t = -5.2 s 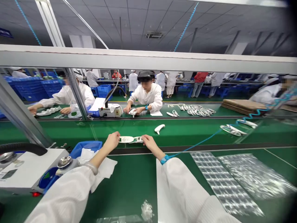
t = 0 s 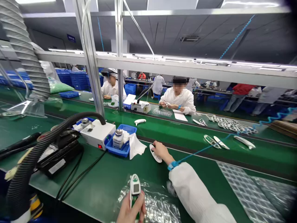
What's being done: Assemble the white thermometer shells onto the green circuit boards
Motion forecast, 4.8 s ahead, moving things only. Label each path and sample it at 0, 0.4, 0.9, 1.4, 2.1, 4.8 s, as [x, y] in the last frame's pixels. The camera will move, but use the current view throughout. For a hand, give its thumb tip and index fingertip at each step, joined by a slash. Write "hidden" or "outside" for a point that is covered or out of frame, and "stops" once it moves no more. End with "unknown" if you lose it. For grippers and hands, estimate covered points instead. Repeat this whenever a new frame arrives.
thermometer body with green circuit board: [135, 195] [139, 133] [136, 184] [109, 206] [108, 207] hidden
white thermometer front shell: [155, 154] [158, 155] [150, 189] [123, 206] [116, 209] outside
left hand: [144, 180]/[144, 184] [145, 132]/[145, 134] [147, 188]/[142, 192] [122, 203]/[119, 204] [120, 206]/[119, 207] unknown
right hand: [152, 147]/[153, 146] [157, 147]/[155, 143] [163, 173]/[159, 171] [139, 184]/[136, 188] [136, 178]/[137, 184] [81, 220]/outside

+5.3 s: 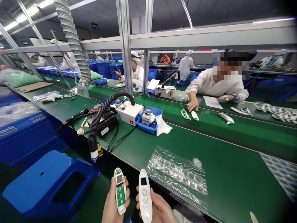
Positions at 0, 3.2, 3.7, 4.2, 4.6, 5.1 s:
thermometer body with green circuit board: [120, 191] hidden hidden [125, 174] [127, 176] [126, 183]
white thermometer front shell: [145, 196] hidden hidden [137, 175] [139, 178] [138, 186]
white wiping cloth: [162, 126] [167, 116] [154, 116] [141, 162] [142, 168] [141, 177]
right hand: [150, 187]/[138, 189] [165, 106]/[164, 109] [148, 115]/[147, 116] [152, 162]/[141, 166] [147, 173]/[144, 175] [147, 180]/[140, 179]

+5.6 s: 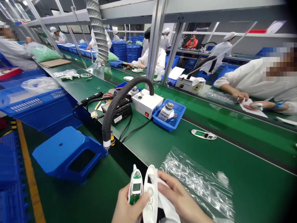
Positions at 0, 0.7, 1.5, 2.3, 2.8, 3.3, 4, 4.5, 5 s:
thermometer body with green circuit board: [135, 188] [136, 187] [142, 186] [115, 172] [102, 166] [124, 175] [170, 193] [185, 189] [198, 191]
white thermometer front shell: [150, 195] [151, 194] [157, 194] [125, 171] [113, 162] [137, 173] [191, 209] [213, 201] [205, 195]
white thermometer front shell: [286, 140] [286, 140] [286, 140] [286, 140] [256, 135] [239, 132] [231, 147] stops
white wiping cloth: [167, 203] [172, 199] [173, 190] [181, 119] stops
left hand: [152, 192]/[145, 197] [152, 188]/[146, 195] [158, 189]/[150, 195] unknown
right hand: [158, 183]/[151, 175] [166, 183]/[157, 176] [173, 184]/[172, 202] [189, 113]/[186, 112] unknown

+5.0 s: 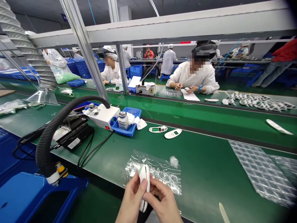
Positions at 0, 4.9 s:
right hand: [143, 193]/[141, 180] [166, 90]/[167, 89]

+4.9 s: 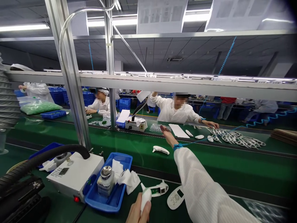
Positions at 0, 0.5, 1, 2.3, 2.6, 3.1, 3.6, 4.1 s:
thermometer body with green circuit board: hidden hidden [144, 199] outside outside outside outside hidden
white thermometer front shell: hidden hidden [147, 200] outside outside outside outside hidden
long white paper sheet: [143, 96] [143, 96] [186, 147] outside outside stops
right hand: [159, 130]/[160, 128] [180, 122]/[181, 121] [186, 137]/[185, 136] outside outside outside outside outside

